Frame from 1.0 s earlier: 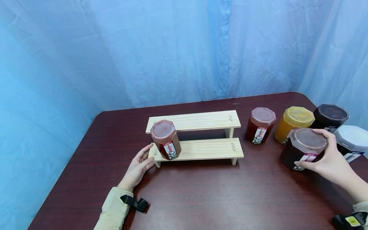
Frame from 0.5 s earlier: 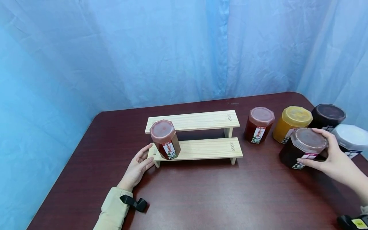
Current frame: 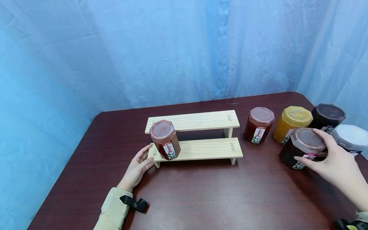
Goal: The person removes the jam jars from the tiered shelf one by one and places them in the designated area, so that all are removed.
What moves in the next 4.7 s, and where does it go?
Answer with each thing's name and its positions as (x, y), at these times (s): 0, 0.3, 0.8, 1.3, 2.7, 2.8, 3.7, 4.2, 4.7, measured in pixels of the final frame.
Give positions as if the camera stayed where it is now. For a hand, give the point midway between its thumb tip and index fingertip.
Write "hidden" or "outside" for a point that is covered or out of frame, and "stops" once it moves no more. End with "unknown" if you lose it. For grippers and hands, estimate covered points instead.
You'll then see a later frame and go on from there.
right hand: (307, 143) (309, 142) (307, 140) (307, 140) (308, 154) (303, 155) (261, 144) (235, 137) (217, 134)

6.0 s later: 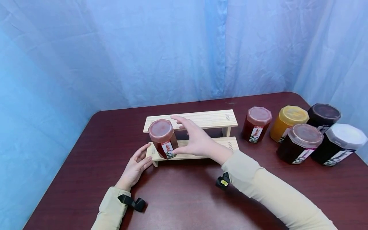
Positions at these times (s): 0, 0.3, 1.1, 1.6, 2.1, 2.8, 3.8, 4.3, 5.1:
red jam jar with pinkish lid: (163, 139) (163, 139) (163, 138) (162, 138) (163, 138) (173, 142) (199, 149) (214, 148) (234, 145)
right hand: (175, 134) (168, 138) (166, 138) (167, 138) (167, 139) (176, 142) (203, 149) (219, 148) (239, 145)

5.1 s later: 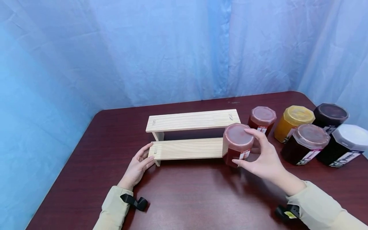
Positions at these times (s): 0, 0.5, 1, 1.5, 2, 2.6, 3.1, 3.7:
red jam jar with pinkish lid: (237, 145) (252, 142) (266, 145) (266, 148) (267, 149) (267, 149) (267, 146) (266, 145)
right hand: (243, 145) (258, 144) (269, 144) (267, 144) (268, 145) (269, 146) (270, 142) (269, 141)

